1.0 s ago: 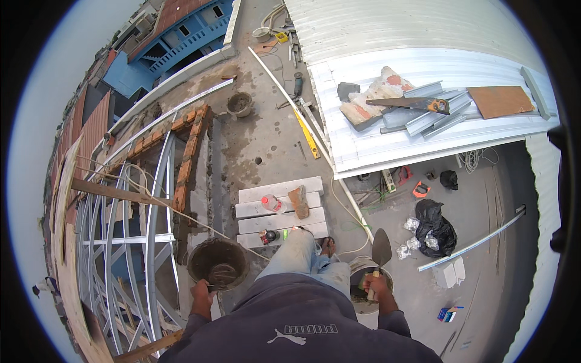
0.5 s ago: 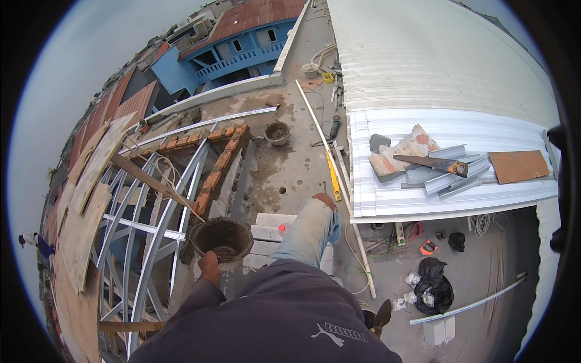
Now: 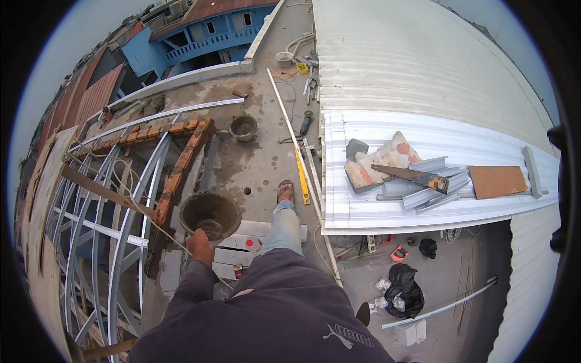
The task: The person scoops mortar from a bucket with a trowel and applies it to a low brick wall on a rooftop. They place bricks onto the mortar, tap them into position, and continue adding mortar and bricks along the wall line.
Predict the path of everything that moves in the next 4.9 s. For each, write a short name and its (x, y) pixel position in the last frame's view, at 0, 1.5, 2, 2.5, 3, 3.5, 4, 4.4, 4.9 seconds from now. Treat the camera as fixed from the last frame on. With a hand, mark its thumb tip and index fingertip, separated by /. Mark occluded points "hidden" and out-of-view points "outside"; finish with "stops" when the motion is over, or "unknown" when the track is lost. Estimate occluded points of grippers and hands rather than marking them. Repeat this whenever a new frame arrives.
empty black bucket: (210, 216) (224, 180) (203, 146) (189, 121) (175, 149) (172, 178) (171, 163) hidden hidden
trowel with wooden handle: (363, 315) (294, 117) (267, 85) (250, 89) (243, 80) (247, 79) (251, 88) (259, 102) (277, 110)
left hand: (198, 231)/(196, 231) (221, 180)/(220, 190) (207, 143)/(207, 151) (191, 120)/(192, 125) (179, 144)/(182, 149) (172, 173)/(180, 180) (210, 139)/(212, 146) (238, 141)/(237, 150) (244, 130)/(239, 133)
right hand: (347, 316)/(349, 318) (301, 125)/(303, 129) (277, 92)/(280, 91) (257, 88)/(259, 86) (245, 84)/(248, 83) (251, 79)/(255, 77) (255, 82)/(261, 80) (263, 94)/(266, 92) (280, 107)/(282, 106)

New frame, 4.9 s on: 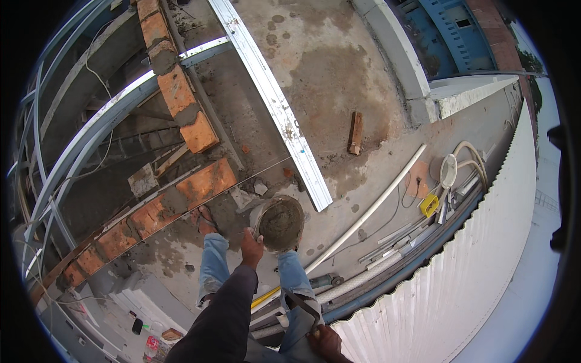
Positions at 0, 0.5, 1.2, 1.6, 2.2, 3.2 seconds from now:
small bucket filled with mortar: (278, 223) (237, 262) outside outside outside outside
trowel with wooden handle: (305, 309) (321, 266) outside outside outside outside
left hand: (260, 237)/(250, 229) (225, 272)/(217, 269) outside outside outside outside
right hand: (300, 334)/(310, 321) (311, 301)/(316, 294) outside outside outside outside

